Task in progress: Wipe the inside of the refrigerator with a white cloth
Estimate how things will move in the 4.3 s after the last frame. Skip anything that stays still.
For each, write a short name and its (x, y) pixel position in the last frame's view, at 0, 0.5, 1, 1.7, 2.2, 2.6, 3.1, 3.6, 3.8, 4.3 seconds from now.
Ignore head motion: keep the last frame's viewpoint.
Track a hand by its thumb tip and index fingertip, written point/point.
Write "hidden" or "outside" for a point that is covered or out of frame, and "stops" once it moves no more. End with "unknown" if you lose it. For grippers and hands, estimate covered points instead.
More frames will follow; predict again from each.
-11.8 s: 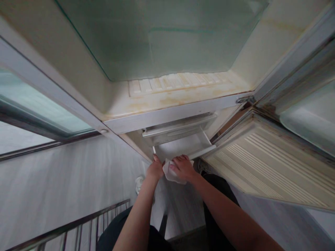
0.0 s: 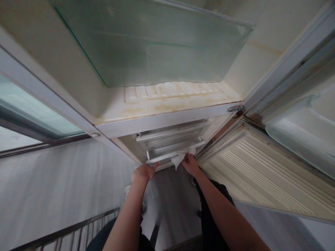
white cloth: (180, 159) (174, 156) (175, 156) (179, 158) (177, 157) (174, 173) (182, 164) (179, 159) (180, 156) (181, 154)
white plastic freezer drawer: (175, 150) (174, 148) (175, 145) (175, 142) stops
left hand: (159, 162)/(149, 172) (165, 161)/(164, 162) unknown
right hand: (182, 160)/(182, 158) (174, 162)/(174, 158) (176, 162)/(177, 161) (183, 158)/(184, 152) (188, 157)/(188, 153) (178, 160)/(177, 161) (176, 158)/(174, 160) (177, 159)/(177, 160) (174, 161)/(174, 165) (169, 169)/(171, 164)

